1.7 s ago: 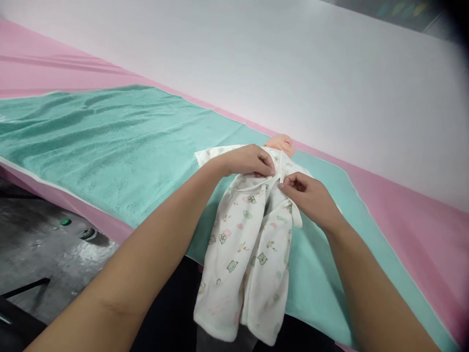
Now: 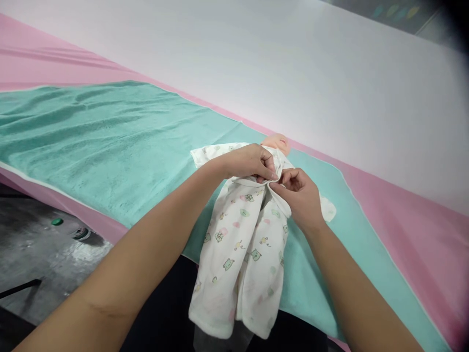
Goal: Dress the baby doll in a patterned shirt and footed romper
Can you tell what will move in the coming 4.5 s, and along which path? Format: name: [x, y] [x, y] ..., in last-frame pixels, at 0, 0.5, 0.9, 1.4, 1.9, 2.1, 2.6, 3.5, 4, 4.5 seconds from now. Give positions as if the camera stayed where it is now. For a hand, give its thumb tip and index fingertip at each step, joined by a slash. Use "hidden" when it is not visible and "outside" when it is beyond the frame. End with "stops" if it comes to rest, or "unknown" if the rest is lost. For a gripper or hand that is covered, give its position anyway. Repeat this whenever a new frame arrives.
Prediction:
white patterned baby shirt: [273, 166] [274, 166] [274, 167] [276, 166] [277, 167] [276, 167] [274, 167] [268, 170] [267, 169] [280, 174]
white patterned baby pants: [242, 252] [242, 252] [242, 252] [242, 252] [242, 252] [242, 252] [242, 252] [242, 252] [242, 252] [252, 254]
left hand: [276, 179]/[269, 180] [273, 180]/[270, 180] [267, 178]/[274, 174] [272, 175]/[277, 169] [274, 173]/[276, 170] [275, 172]/[275, 170] [268, 182]/[263, 184] [218, 161]/[216, 147] [196, 149]/[200, 140] [252, 190]/[249, 176]
right hand: [273, 184]/[285, 184] [272, 182]/[284, 184] [271, 184]/[281, 182] [276, 183]/[281, 175] [276, 181]/[282, 176] [277, 181]/[282, 176] [270, 202]/[286, 205] [311, 195]/[314, 200] [330, 203]/[333, 201] [295, 215]/[296, 206]

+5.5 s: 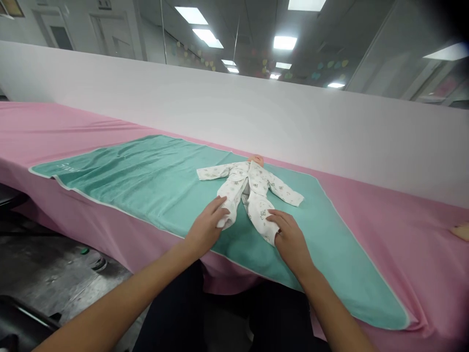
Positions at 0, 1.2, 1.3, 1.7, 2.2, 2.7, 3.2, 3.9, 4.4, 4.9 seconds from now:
baby doll: [255, 161] [260, 157] [261, 158] [262, 154] [262, 154] [262, 154] [263, 152] [260, 152] [260, 152] [257, 158]
white patterned baby shirt: [253, 173] [256, 172] [257, 172] [258, 171] [258, 170] [257, 175] [260, 163] [260, 158] [258, 158] [254, 168]
white patterned baby pants: [248, 203] [249, 215] [250, 212] [254, 202] [254, 202] [254, 202] [262, 186] [257, 196] [252, 195] [244, 213]
left hand: [224, 222]/[230, 218] [247, 168]/[247, 171] [245, 169]/[243, 171] [237, 176]/[234, 179] [238, 177]/[232, 185] [237, 191]/[238, 190] [239, 176]/[234, 182] unknown
right hand: [278, 234]/[265, 224] [270, 177]/[268, 176] unknown

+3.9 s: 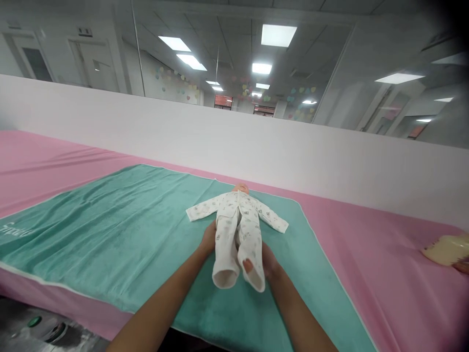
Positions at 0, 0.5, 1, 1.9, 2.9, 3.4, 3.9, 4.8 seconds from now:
white patterned baby shirt: [239, 204] [237, 204] [235, 212] [235, 219] stops
white patterned baby pants: [238, 249] [234, 246] [226, 265] [227, 269] [228, 284] stops
right hand: [249, 236]/[239, 238] [249, 238]/[243, 228] [255, 242]/[253, 244] [232, 310]/[238, 295] [256, 241]/[254, 237] [281, 230]/[288, 229] [295, 227]/[297, 225] [269, 230]/[274, 220]

